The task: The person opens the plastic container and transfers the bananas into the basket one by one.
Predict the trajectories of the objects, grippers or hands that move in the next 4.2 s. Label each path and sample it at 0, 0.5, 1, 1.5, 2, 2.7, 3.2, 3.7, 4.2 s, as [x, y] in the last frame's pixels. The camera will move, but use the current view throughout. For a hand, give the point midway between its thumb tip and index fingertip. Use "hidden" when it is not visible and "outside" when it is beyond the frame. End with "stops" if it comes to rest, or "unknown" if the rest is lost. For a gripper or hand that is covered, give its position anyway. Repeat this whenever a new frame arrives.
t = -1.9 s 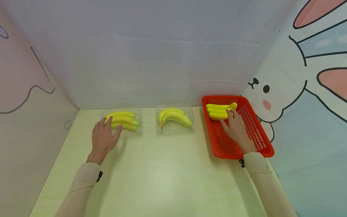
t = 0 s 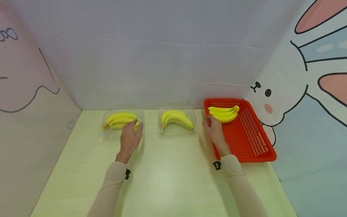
left hand: [139, 122] [146, 123] [152, 125] [156, 127] [157, 129] [158, 130] [158, 130] [157, 132] [156, 135]
right hand: [203, 120] [198, 121] [197, 124] [196, 127] [196, 128] [194, 130] [193, 130] [193, 132] [192, 134]

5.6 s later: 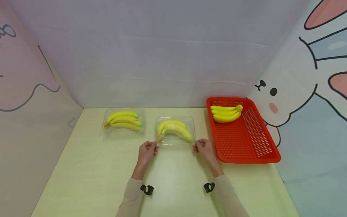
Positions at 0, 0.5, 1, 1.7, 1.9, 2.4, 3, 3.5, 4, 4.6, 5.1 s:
clear plastic clamshell container: [175, 131] [175, 134] [176, 138] [176, 142] [177, 143] [177, 147] stops
yellow banana bunch: [175, 128] [175, 131] [175, 133] [176, 138] [176, 139] [176, 142] stops
left hand: [156, 144] [155, 147] [156, 150] [156, 156] [156, 157] [155, 161] stops
right hand: [194, 142] [195, 146] [196, 149] [197, 155] [197, 157] [197, 160] [198, 161] [198, 159] [197, 160] [197, 162] [197, 163]

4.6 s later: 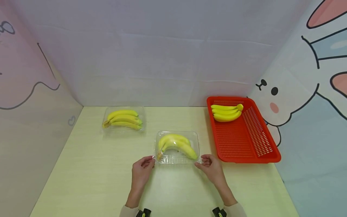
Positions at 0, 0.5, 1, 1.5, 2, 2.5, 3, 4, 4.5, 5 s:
left hand: [154, 159] [154, 159] [153, 158] [153, 157] [153, 156] [151, 152] [150, 149] [152, 140] [154, 137] [154, 136]
right hand: [197, 162] [197, 163] [197, 162] [197, 161] [195, 163] [196, 162] [197, 160] [198, 156] [198, 153] [198, 148]

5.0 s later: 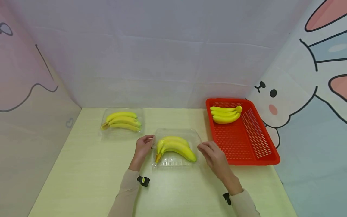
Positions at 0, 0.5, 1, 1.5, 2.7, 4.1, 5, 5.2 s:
clear plastic clamshell container: [176, 148] [176, 147] [176, 146] [176, 144] [176, 139] stops
right hand: [198, 150] [197, 142] [197, 132] [197, 123] [197, 111] [194, 115] [195, 122] [195, 123]

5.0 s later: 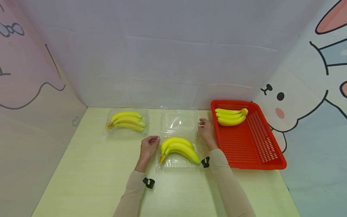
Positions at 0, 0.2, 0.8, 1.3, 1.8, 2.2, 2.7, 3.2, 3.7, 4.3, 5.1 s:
right hand: [199, 124] [199, 125] [197, 127] [196, 127] [194, 125] [191, 125] [186, 128] [180, 133] [174, 140] [168, 149] [162, 159]

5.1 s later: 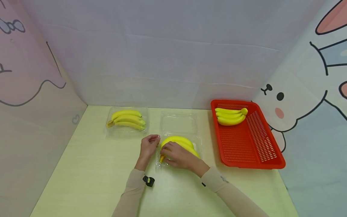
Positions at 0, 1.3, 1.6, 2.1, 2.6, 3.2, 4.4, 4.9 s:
yellow banana bunch: [179, 145] [180, 146] [180, 145] [181, 144] [181, 143] [182, 144] [186, 144] [186, 140]
right hand: [161, 158] [159, 159] [160, 159] [161, 154] [165, 149] [170, 145] [187, 137] [193, 133]

